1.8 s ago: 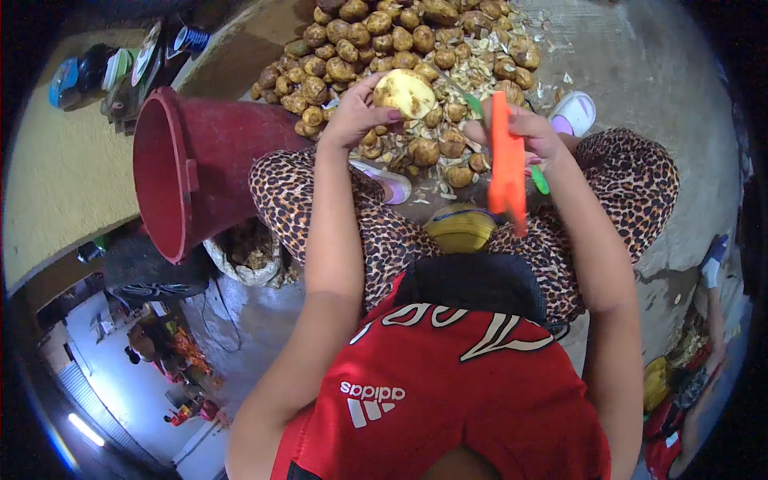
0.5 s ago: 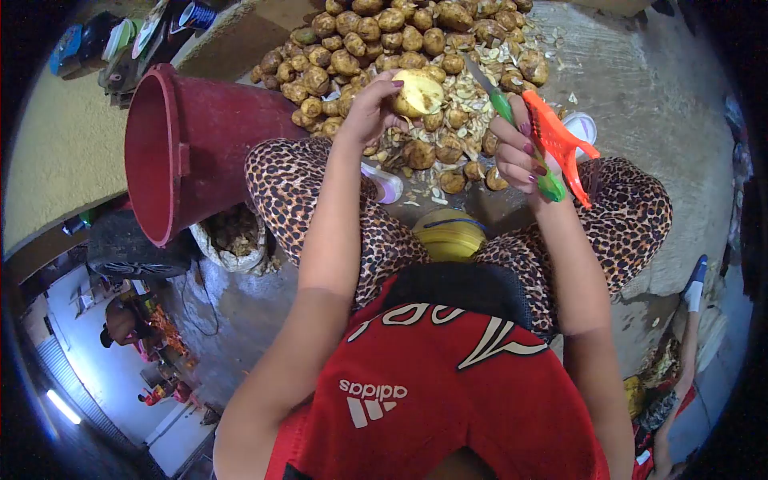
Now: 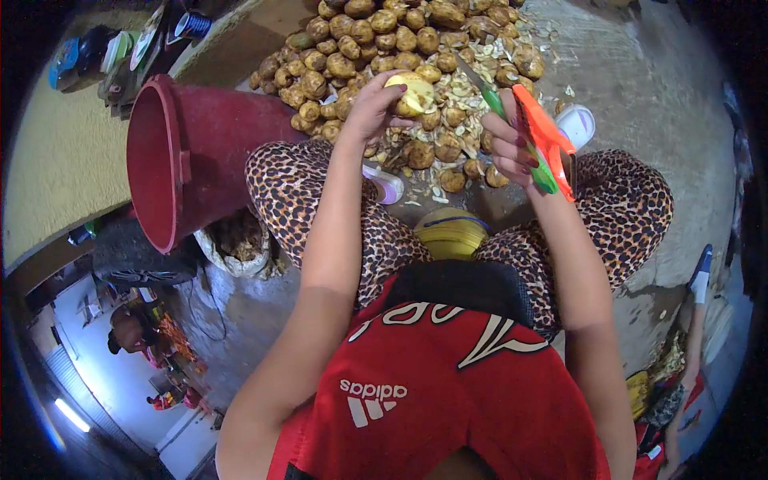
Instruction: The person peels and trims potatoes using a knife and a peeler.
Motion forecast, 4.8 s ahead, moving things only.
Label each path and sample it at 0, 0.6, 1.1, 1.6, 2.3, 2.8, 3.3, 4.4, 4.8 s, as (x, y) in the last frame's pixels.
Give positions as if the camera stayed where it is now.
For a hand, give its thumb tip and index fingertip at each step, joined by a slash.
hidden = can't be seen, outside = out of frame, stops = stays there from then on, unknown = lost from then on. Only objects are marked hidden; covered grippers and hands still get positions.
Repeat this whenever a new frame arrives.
partly peeled potato: (410, 95) (402, 95) (391, 92) (386, 92) (398, 95) stops
green-handled knife: (500, 112) (503, 113) (501, 114) (500, 114) (501, 114) (497, 115) (496, 116) (489, 119) (479, 133)
orange plastic peeler: (544, 136) (538, 136) (533, 136) (529, 136) (526, 139) (521, 141) (518, 142) (503, 147) (468, 173)
left hand: (403, 86)/(408, 73) (400, 88)/(398, 76) (392, 87)/(389, 76) (385, 86)/(382, 79) (391, 91)/(397, 73) (390, 92)/(389, 74) (388, 88)/(395, 70) (390, 91)/(397, 69) (387, 92)/(391, 66)
right hand: (527, 98)/(525, 125) (525, 93)/(525, 119) (522, 92)/(523, 119) (521, 93)/(520, 115) (517, 91)/(518, 118) (515, 90)/(514, 112) (515, 92)/(515, 113) (505, 100)/(498, 121) (467, 147)/(471, 149)

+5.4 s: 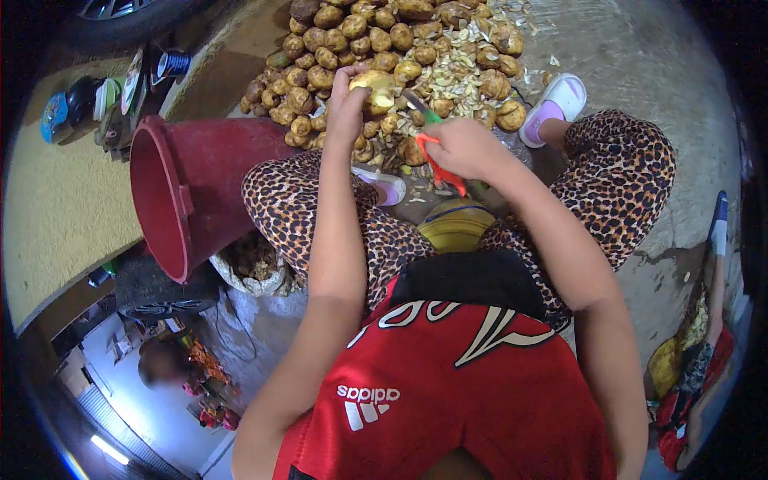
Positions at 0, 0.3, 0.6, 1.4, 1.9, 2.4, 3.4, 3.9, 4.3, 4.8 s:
partly peeled potato: (374, 91) (373, 91) (363, 90) (364, 84) (367, 84) (360, 82) (371, 87) stops
green-handled knife: (442, 128) (444, 124) (466, 104) (462, 100) (454, 114) (447, 91) (415, 132) (410, 123) (427, 111) (412, 126)
orange plastic peeler: (442, 167) (439, 162) (494, 106) (508, 67) (477, 72) (428, 137) (397, 165) (390, 174) (407, 165) (397, 180)
left hand: (367, 88)/(365, 69) (365, 88)/(362, 68) (356, 86)/(352, 72) (349, 81)/(353, 67) (362, 80)/(355, 65) (335, 75)/(345, 65) (336, 76)/(352, 69) (344, 73)/(364, 71) (337, 71)/(359, 68) (337, 71)/(367, 66)
right hand: (432, 144)/(438, 143) (433, 138)/(440, 140) (474, 84)/(475, 102) (483, 67)/(477, 100) (465, 79)/(458, 107) (440, 106)/(443, 117) (401, 153)/(415, 148) (401, 137)/(413, 149) (418, 132)/(433, 134) (404, 140)/(406, 153)

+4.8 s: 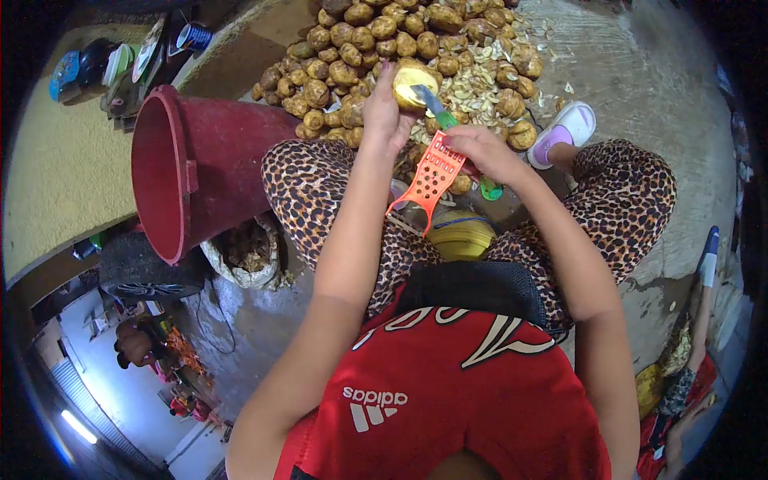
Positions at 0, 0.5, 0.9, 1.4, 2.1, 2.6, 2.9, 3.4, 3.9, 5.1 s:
green-handled knife: (454, 130) (512, 92) (480, 116) (461, 128) (456, 131) (464, 121) (462, 122) (459, 124) (461, 123) (482, 121)
orange plastic peeler: (432, 179) (472, 127) (455, 152) (434, 165) (436, 163) (437, 169) (434, 172) (430, 174) (474, 149) (462, 168)
left hand: (385, 66)/(412, 66) (380, 63)/(391, 67) (391, 66)/(402, 70) (384, 64)/(406, 63) (392, 72)/(412, 67) (387, 70)/(411, 68) (383, 68)/(409, 67) (384, 67)/(409, 65) (380, 65)/(402, 62) (392, 65)/(408, 66)
right hand: (445, 142)/(443, 154) (497, 102)/(499, 110) (470, 128)/(479, 132) (447, 151)/(457, 148) (444, 150)/(456, 148) (453, 131)/(460, 147) (453, 140)/(461, 150) (449, 143)/(457, 151) (471, 120)/(456, 128) (479, 137)/(484, 153)

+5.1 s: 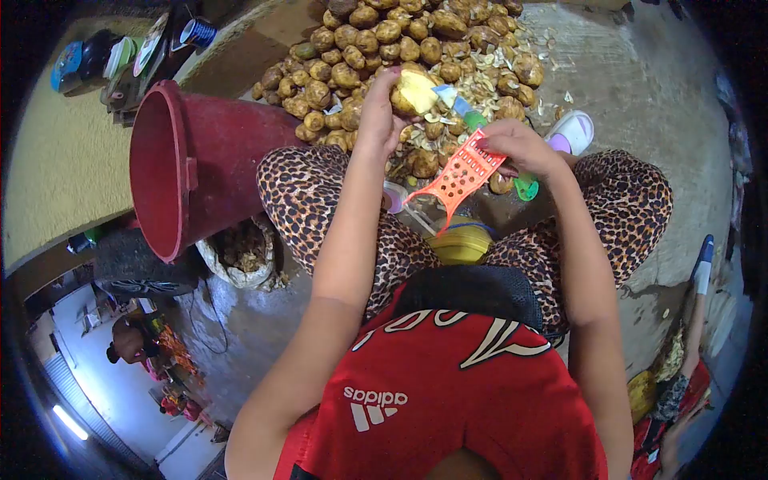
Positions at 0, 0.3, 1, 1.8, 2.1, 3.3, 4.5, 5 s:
partly peeled potato: (413, 92) (415, 94) (422, 92) (448, 101) (452, 102) (418, 103) (416, 142) (413, 37)
green-handled knife: (482, 130) (494, 118) (503, 116) (480, 125) (479, 126) (547, 98) (565, 58) outside
orange plastic peeler: (461, 176) (464, 153) (473, 143) (445, 162) (445, 168) (492, 109) (522, 61) outside
left hand: (394, 70)/(409, 71) (419, 90)/(407, 71) (441, 103)/(416, 75) (454, 123)/(445, 77) (454, 127)/(450, 79) (402, 83)/(414, 80) (404, 118)/(417, 114) (390, 9)/(409, 16)
right hand: (479, 145)/(483, 161) (486, 141)/(491, 145) (492, 141)/(500, 139) (472, 148)/(480, 155) (472, 153)/(479, 158) (533, 113)/(535, 113) (532, 44)/(534, 36) outside

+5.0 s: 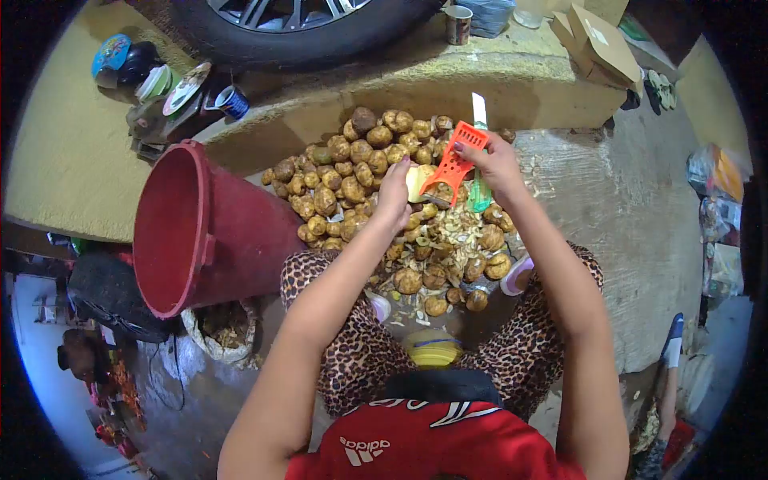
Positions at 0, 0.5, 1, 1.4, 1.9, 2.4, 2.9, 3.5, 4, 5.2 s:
partly peeled potato: (420, 184) (424, 180) (424, 183) (423, 174) (428, 178) (427, 180) (419, 171) (423, 176) (427, 177) (418, 166)
green-handled knife: (481, 142) (496, 123) (475, 131) (470, 127) (483, 121) (507, 118) (497, 121) (511, 110) (511, 112) (472, 123)
orange plastic peeler: (455, 162) (473, 136) (452, 151) (441, 148) (454, 137) (477, 125) (471, 124) (483, 114) (483, 115) (439, 142)
left hand: (408, 159)/(420, 166) (408, 155)/(419, 160) (406, 155)/(415, 161) (411, 152)/(428, 159) (417, 156)/(421, 158) (422, 157)/(433, 164) (411, 153)/(431, 158) (414, 160)/(430, 163) (420, 160)/(433, 161) (400, 147)/(427, 144)
right hand: (460, 146)/(461, 138) (479, 114)/(478, 114) (455, 130)/(457, 126) (445, 129)/(448, 127) (460, 118)/(463, 115) (482, 111)/(485, 108) (479, 108)/(480, 107) (492, 97)/(494, 94) (491, 98)/(491, 94) (444, 128)/(449, 122)

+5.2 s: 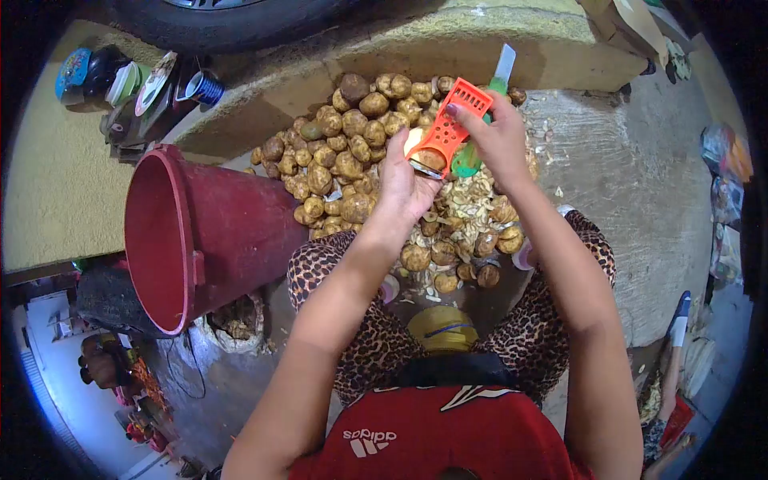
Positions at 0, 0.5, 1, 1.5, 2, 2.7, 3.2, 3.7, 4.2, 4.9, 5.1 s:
partly peeled potato: (424, 151) (433, 156) (438, 162) (437, 153) (440, 161) (433, 156) (436, 166) (405, 173) (383, 187) (430, 192) (421, 188)
green-handled knife: (491, 102) (556, 85) (549, 83) (525, 97) (507, 103) (549, 90) (543, 96) (509, 122) (508, 124) (525, 95) (478, 120)
orange plastic peeler: (450, 126) (520, 80) (510, 85) (494, 100) (474, 119) (510, 99) (506, 96) (485, 118) (481, 123) (485, 102) (444, 151)
left hand: (400, 129)/(434, 123) (412, 129)/(431, 129) (419, 133)/(441, 136) (459, 177)/(446, 129) (458, 187)/(447, 137) (454, 178)/(439, 133) (454, 190)/(445, 141) (419, 199)/(416, 153) (382, 187)/(382, 162) (416, 163)/(438, 169) (411, 155)/(436, 163)
right hand: (456, 109)/(462, 100) (532, 64)/(530, 60) (518, 66)/(520, 68) (502, 79)/(499, 73) (483, 93)/(482, 88) (521, 76)/(524, 79) (512, 78)/(514, 77) (501, 90)/(505, 90) (494, 98)/(498, 99) (495, 85)/(499, 78) (452, 122)/(455, 110)

